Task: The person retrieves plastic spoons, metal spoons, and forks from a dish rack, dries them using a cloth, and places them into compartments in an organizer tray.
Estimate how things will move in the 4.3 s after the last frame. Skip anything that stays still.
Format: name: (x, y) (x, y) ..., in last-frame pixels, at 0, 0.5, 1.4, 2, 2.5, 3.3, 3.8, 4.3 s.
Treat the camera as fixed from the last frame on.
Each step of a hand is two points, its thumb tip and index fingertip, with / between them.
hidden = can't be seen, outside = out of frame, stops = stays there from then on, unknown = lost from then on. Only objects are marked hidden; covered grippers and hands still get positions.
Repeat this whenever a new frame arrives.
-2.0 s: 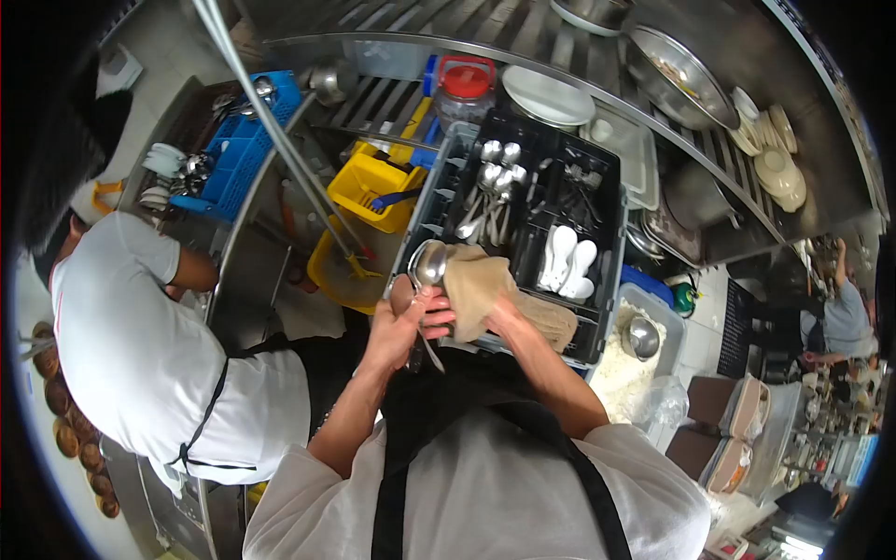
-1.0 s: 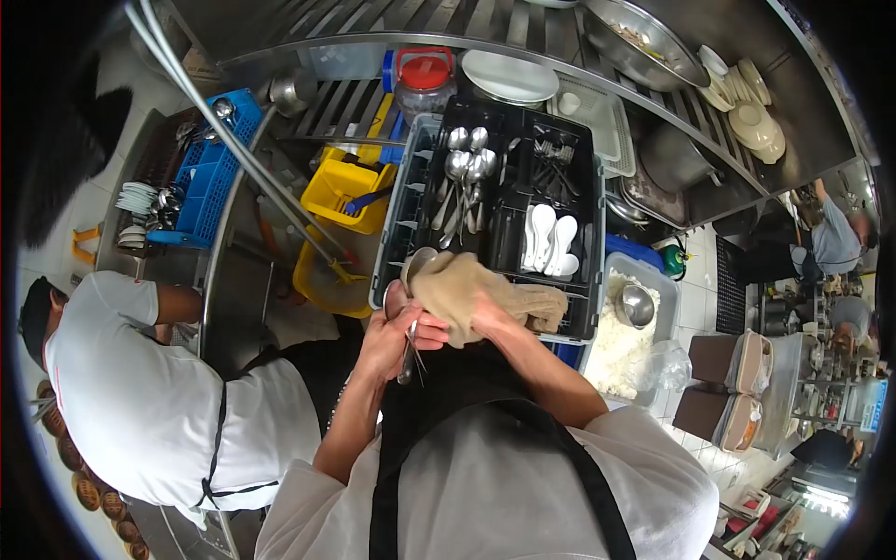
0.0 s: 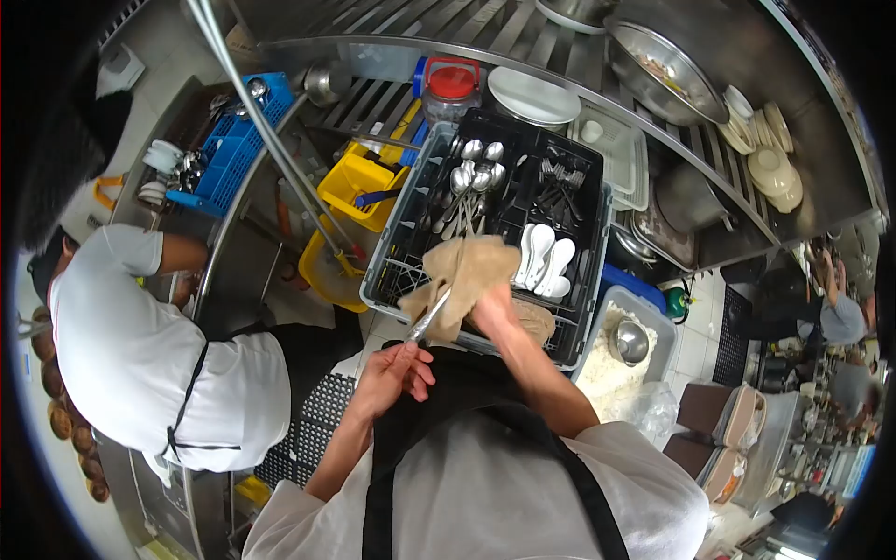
beige cloth: (465, 277) (435, 288) (367, 222) (323, 154) (416, 295) (434, 274) (464, 301) (471, 297)
large bunch of metal spoons: (189, 168) (189, 168) (183, 160) (228, 111) (396, 190) (429, 333) (324, 302) (331, 292)
left hand: (413, 342)/(428, 361) (274, 205)/(267, 202) (197, 151)/(173, 157) (274, 112)/(240, 106) (412, 235)/(443, 231) (410, 359)/(418, 297) (338, 296)/(351, 304) (355, 302)/(359, 307)
right hand: (459, 269)/(454, 260) (423, 288)/(427, 280) (375, 208)/(391, 193) (309, 173)/(315, 162) (397, 292)/(400, 257) (431, 283)/(426, 265) (461, 304)/(464, 285) (459, 302)/(462, 288)

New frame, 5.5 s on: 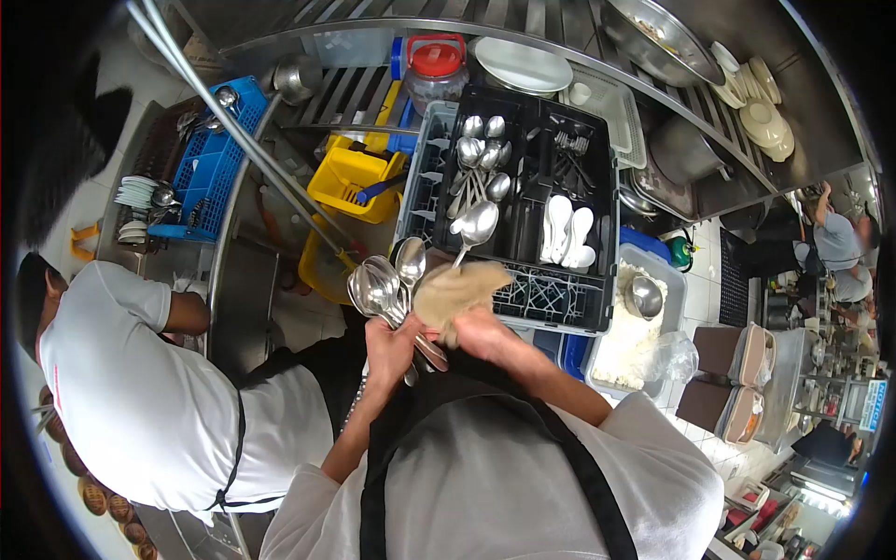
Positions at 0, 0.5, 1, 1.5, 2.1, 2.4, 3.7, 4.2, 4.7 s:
beige cloth: (456, 293) (456, 271) (449, 285) (477, 242) (467, 281) (460, 273) (452, 308) (479, 288) (455, 290)
large bunch of metal spoons: (392, 298) (394, 288) (386, 295) (397, 302) (410, 290) (411, 282) (403, 290) (401, 289) (409, 295)
left hand: (420, 311)/(425, 313) (423, 292)/(425, 296) (412, 302)/(421, 298) (417, 300)/(432, 312) (421, 300)/(425, 305) (435, 294)/(435, 294) (426, 315)/(427, 314) (419, 303)/(426, 306) (424, 310)/(432, 310)
right hand: (447, 304)/(434, 294) (448, 274)/(447, 245) (448, 281)/(438, 273) (480, 239)/(467, 226) (467, 271)/(463, 245) (458, 277)/(445, 258) (444, 312)/(435, 294) (470, 275)/(464, 257) (454, 286)/(443, 272)

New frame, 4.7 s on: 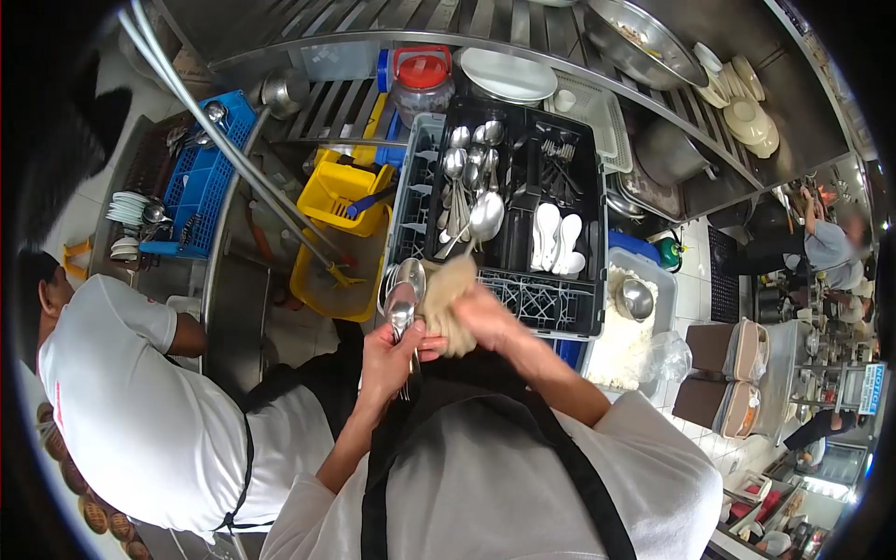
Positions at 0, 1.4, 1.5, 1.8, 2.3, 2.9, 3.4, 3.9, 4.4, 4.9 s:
beige cloth: (448, 301) (475, 183) (461, 203) (455, 216) (460, 232) (481, 176) (595, 271) (554, 303) (508, 300) (488, 301)
large bunch of metal spoons: (403, 308) (371, 328) (364, 329) (355, 327) (328, 331) (340, 327) (333, 321) (459, 318) (413, 317) (402, 312)
left hand: (419, 321)/(427, 322) (386, 346)/(396, 341) (378, 348)/(387, 343) (366, 353)/(376, 344) (342, 355)/(350, 356) (354, 354)/(361, 350) (360, 342)/(365, 337) (494, 348)/(497, 355) (444, 343)/(454, 353) (433, 330)/(441, 331)
right hand: (447, 297)/(435, 284) (518, 106)/(526, 96) (517, 130)/(530, 113) (461, 224)/(457, 218) (463, 177)/(469, 170) (549, 95)/(531, 80) (495, 297)/(489, 291) (539, 266)/(565, 250) (483, 309)/(464, 300) (464, 276)/(457, 266)

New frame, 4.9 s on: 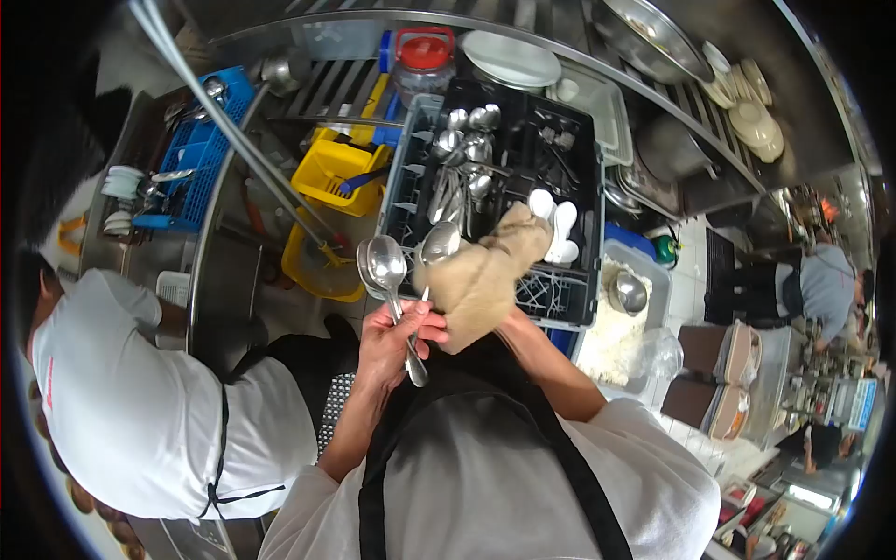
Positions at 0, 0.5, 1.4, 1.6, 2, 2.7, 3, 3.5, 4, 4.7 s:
beige cloth: (479, 280) (473, 280) (464, 256) (490, 247) (490, 272) (500, 288) (494, 234) (490, 187) (458, 196) (347, 252)
large bunch of metal spoons: (389, 284) (394, 288) (391, 294) (389, 289) (410, 318) (502, 222) hidden hidden hidden hidden
bunch of metal forks: hidden hidden hidden hidden hidden hidden hidden hidden (170, 198) (167, 172)
left hand: (420, 303)/(428, 306) (418, 313)/(430, 317) (398, 313)/(419, 322) (395, 310)/(419, 313) (446, 324)/(462, 340) (444, 329)/(450, 342) (354, 308)/(363, 311) (171, 176)/(144, 191) (184, 202)/(150, 204) (176, 159)/(168, 161)
right hand: (455, 253)/(449, 243) (450, 284)/(427, 288) (446, 248)/(437, 244) (462, 241)/(467, 240) (481, 285)/(466, 299) (471, 313)/(451, 324) (493, 193)/(486, 182) (456, 192)/(461, 186) (438, 200)/(439, 182) (394, 196)/(409, 178)

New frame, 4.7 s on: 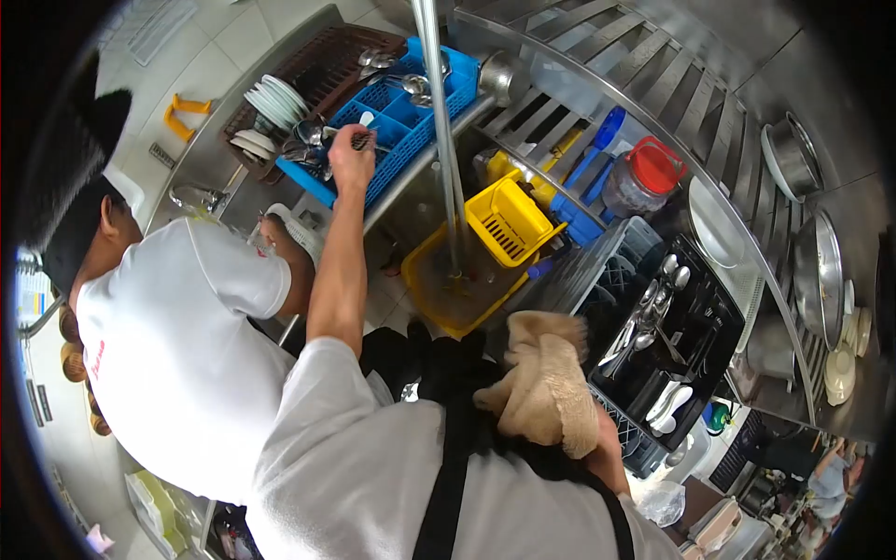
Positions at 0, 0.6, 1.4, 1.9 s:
beige cloth: (543, 385) (604, 395) (645, 516) (661, 493)
bunch of metal forks: (356, 144) (635, 363) (607, 489) (634, 492)
left hand: (374, 136)/(363, 132) (655, 385)/(663, 329) (613, 494)/(613, 494) (641, 503)/(635, 502)
right hand: (614, 374)/(626, 353) (590, 402)/(583, 366) (632, 520)/(641, 511) (644, 492)/(660, 478)

